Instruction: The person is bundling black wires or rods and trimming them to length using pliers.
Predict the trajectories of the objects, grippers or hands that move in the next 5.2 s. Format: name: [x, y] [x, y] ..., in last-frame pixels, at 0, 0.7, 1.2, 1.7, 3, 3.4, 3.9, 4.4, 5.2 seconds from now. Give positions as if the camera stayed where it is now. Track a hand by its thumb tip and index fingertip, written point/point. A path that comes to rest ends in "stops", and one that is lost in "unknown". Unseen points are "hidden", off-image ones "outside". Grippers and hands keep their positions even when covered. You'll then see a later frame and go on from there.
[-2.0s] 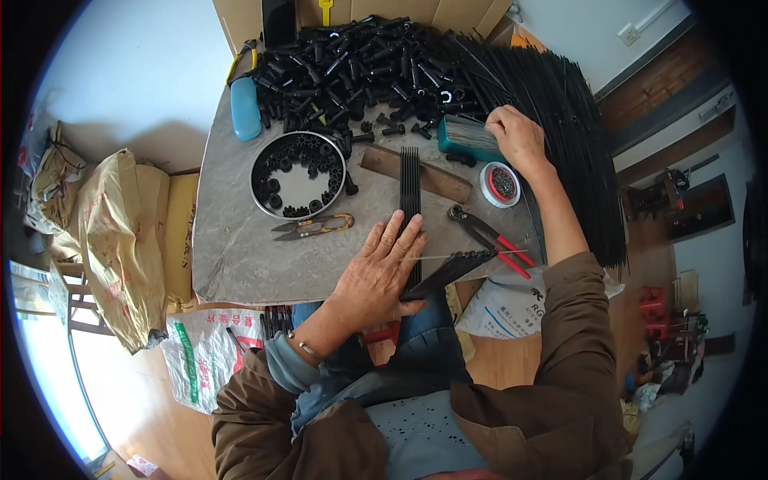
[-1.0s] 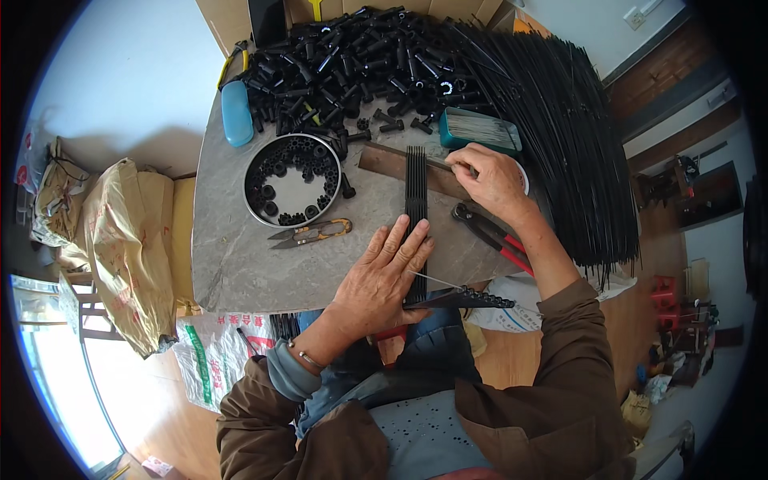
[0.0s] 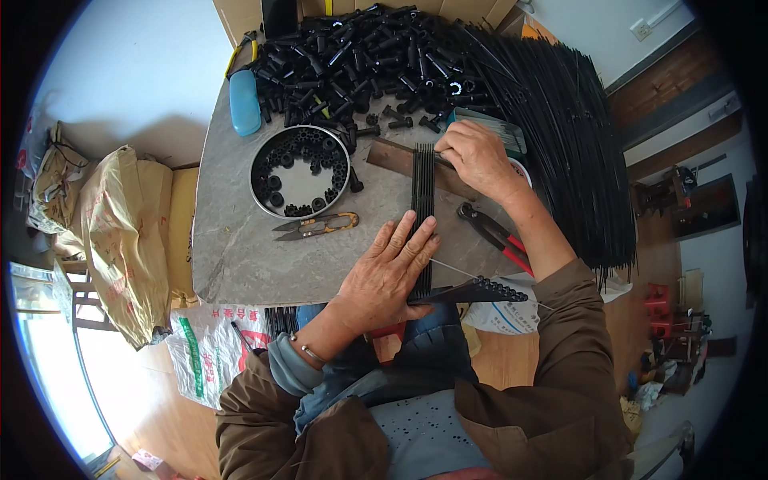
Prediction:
bundle of black umbrella ribs: [422, 210] [423, 209] [424, 210] [424, 209] [422, 208] [427, 218] [431, 223] stops
thin silver wire: [420, 151] [436, 154] [437, 154] [430, 154] [420, 151] [433, 163] stops
thin silver wire: hidden hidden hidden hidden hidden hidden hidden [470, 138] [425, 154]
left hand: [430, 309]/[436, 239] [430, 311]/[438, 238] [428, 310]/[437, 237] [430, 310]/[437, 238] [429, 308]/[435, 238] [425, 313]/[438, 253] [417, 317]/[441, 260] [420, 318]/[442, 260] [423, 322]/[439, 259]
right hand: [448, 148]/[446, 148] [465, 156]/[465, 153] [460, 156]/[466, 153] [459, 152]/[456, 149] [450, 149]/[448, 144] [485, 121]/[484, 121] [485, 129]/[487, 131] [490, 144]/[488, 143] [462, 160]/[455, 158]

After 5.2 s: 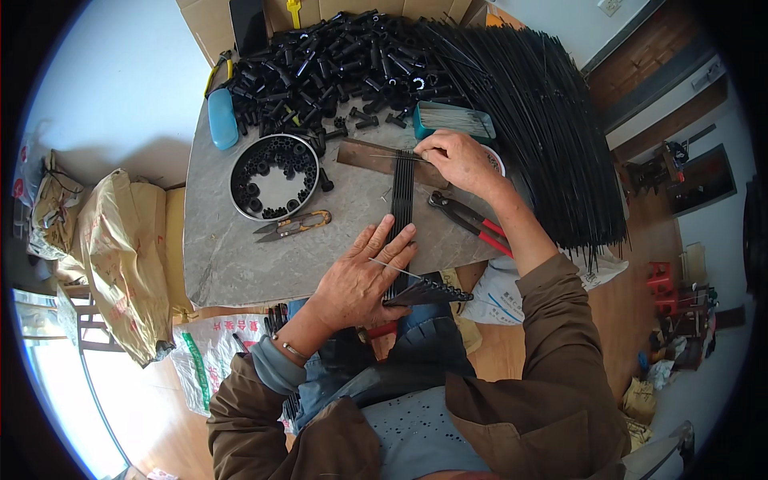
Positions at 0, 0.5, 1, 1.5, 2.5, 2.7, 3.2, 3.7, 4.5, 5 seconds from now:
bundle of black umbrella ribs: [402, 215] [402, 213] [403, 213] [402, 212] [401, 215] [390, 229] [355, 314] [351, 404] [361, 308] [420, 356]
thin silver wire: [392, 157] [392, 157] [392, 157] [392, 157] hidden hidden hidden hidden hidden [424, 297]
thin silver wire: [394, 150] [398, 148] [408, 149] [407, 148] hidden hidden hidden hidden hidden [437, 309]
left hand: [404, 312]/[412, 248] [402, 307]/[415, 247] [403, 308]/[414, 247] [404, 306]/[413, 245] [406, 305]/[414, 249] [390, 307]/[401, 280] [263, 323]/[254, 318] [381, 371]/[384, 371] [372, 319]/[381, 312] [430, 323]/[440, 321]
right hand: [429, 151]/[423, 151] [427, 145]/[422, 139] [439, 149]/[433, 151] [438, 146]/[434, 147] [417, 190]/[399, 178] [397, 213]/[380, 201] [381, 333]/[385, 336] [382, 399]/[368, 385] [370, 370]/[374, 366] [470, 257]/[427, 246]

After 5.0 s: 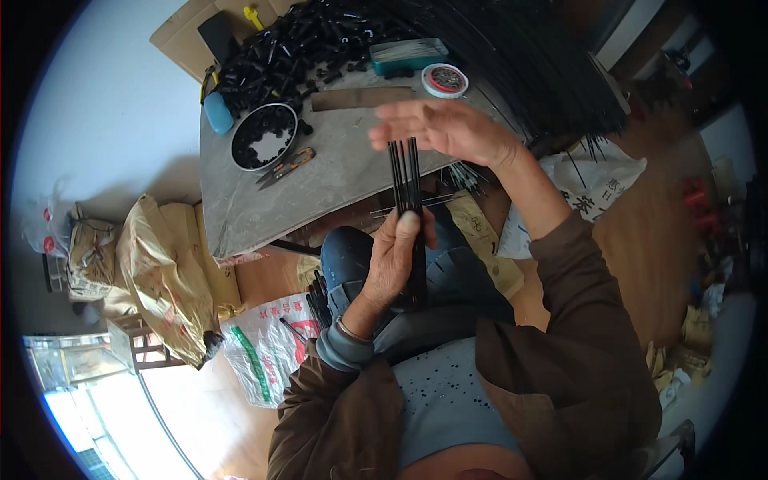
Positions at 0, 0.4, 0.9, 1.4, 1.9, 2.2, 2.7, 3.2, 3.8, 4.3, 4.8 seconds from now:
bundle of black umbrella ribs: [414, 254] [409, 272] [409, 263] [412, 275] [411, 244] [416, 242] [414, 244] [408, 244] [395, 284] [405, 281] [406, 282]
thin silver wire: [418, 206] [410, 208] [413, 209] [417, 210] hidden hidden hidden hidden [394, 215] [403, 212] [405, 216]
thin silver wire: [418, 202] [408, 201] [412, 200] [415, 200] hidden hidden hidden hidden [380, 210] [395, 206] [400, 209]
black plastic runner sleeve: hidden hidden hidden hidden hidden hidden hidden [326, 104] [318, 213] [331, 199] [337, 195]
left hand: [411, 213]/[428, 218] [401, 227]/[411, 215] [397, 219]/[404, 204] [395, 225]/[401, 209] [347, 50]/[335, 48] [316, 50]/[314, 54] [321, 81]/[322, 71] [343, 117]/[351, 109] [338, 216]/[340, 205] [351, 205]/[353, 194] [361, 202]/[363, 192]
right hand: [415, 130]/[384, 139] [436, 173]/[401, 166] [424, 198]/[422, 200] [392, 236]/[375, 240] [398, 217]/[382, 220] [402, 215]/[389, 214] [402, 211]/[387, 217] [397, 208]/[385, 215] [374, 239]/[365, 245] [380, 241]/[371, 238] [382, 241]/[378, 247]

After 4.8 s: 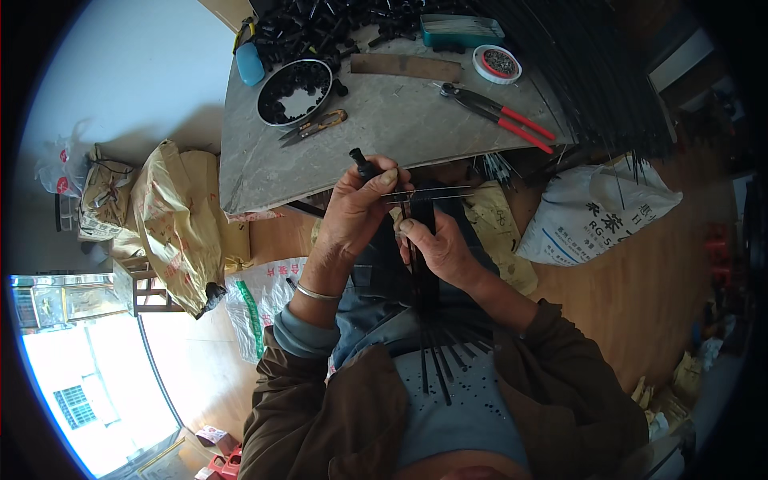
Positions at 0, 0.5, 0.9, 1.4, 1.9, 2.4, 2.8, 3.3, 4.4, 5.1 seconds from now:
black plastic runner sleeve: [362, 164] [368, 165] [365, 165] [365, 168] [348, 172] [353, 198] [350, 198] [348, 202] [375, 156] [392, 160]
left hand: [388, 176]/[392, 165] [392, 172]/[396, 168] [393, 171]/[396, 166] [396, 171]/[397, 169] [383, 174]/[389, 165] [392, 204]/[391, 188] [388, 206]/[391, 189] [378, 204]/[383, 193] [356, 128]/[398, 156] [396, 165]/[409, 150]
right hand: [404, 221]/[398, 226] [414, 219]/[404, 230] [415, 220]/[407, 230] [414, 220]/[407, 229] [405, 222]/[400, 212] [398, 222]/[396, 215] [397, 222]/[392, 228] [394, 222]/[393, 235] [393, 222]/[393, 198] [395, 219]/[396, 209]

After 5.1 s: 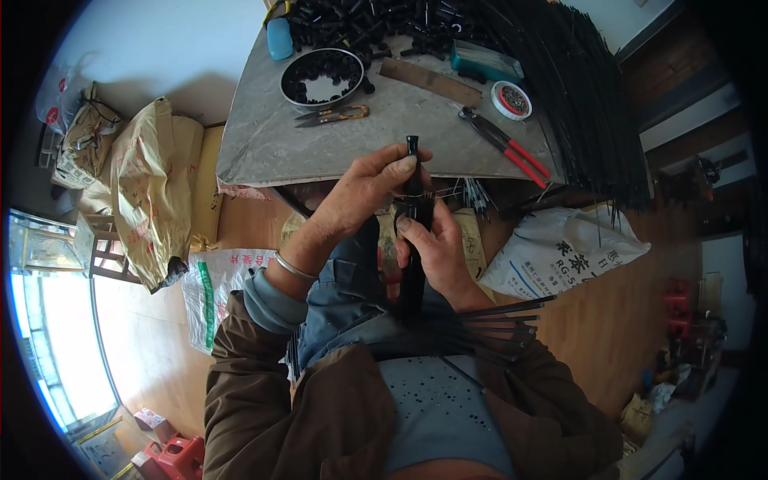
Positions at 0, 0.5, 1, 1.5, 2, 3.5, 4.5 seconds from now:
left hand: [420, 167]/[428, 157] [417, 167]/[425, 163] [410, 163]/[421, 168] [403, 156]/[421, 172] [393, 155]/[414, 169] [406, 203]/[409, 184] [408, 218]/[414, 195]
right hand: [402, 219]/[402, 210] [401, 219]/[401, 212] [404, 219]/[403, 210] [404, 218]/[402, 210] [403, 218]/[399, 212] [398, 230]/[401, 231] [415, 227]/[397, 231]

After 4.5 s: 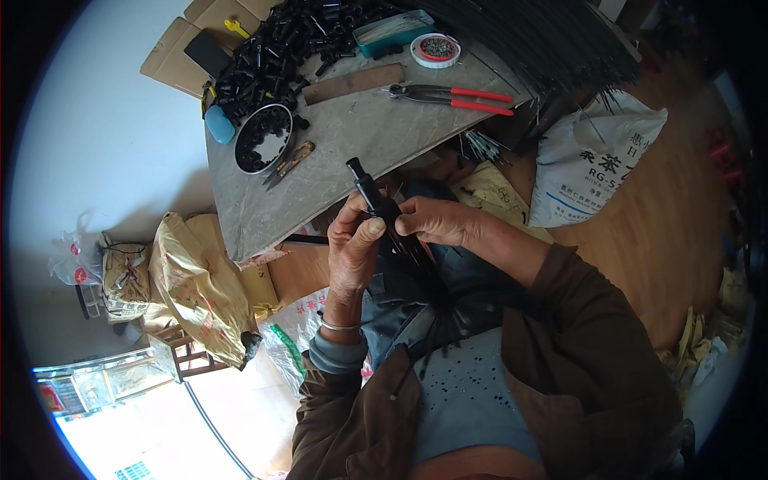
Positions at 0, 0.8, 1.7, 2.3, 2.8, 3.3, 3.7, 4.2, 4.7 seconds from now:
bundle of black umbrella ribs: [418, 264] [421, 246] [388, 237] [385, 242] [391, 245] [389, 247] [387, 251] [389, 253] [393, 252]
black plastic runner sleeve: [364, 182] [388, 151] [356, 160] [346, 161] [348, 163] [341, 169] stops
left hand: [378, 223]/[376, 198] [454, 312]/[423, 230] [369, 194]/[361, 180] [355, 196]/[347, 183] [364, 200]/[354, 188] [358, 199]/[348, 187] [355, 200]/[354, 188] stops
right hand: [395, 224]/[389, 232] [397, 191]/[395, 195] [383, 207]/[394, 207] [374, 211]/[380, 214] [379, 210]/[384, 216] [366, 215]/[377, 219] [368, 220]/[377, 224] [370, 221]/[376, 226] [375, 217]/[380, 223]

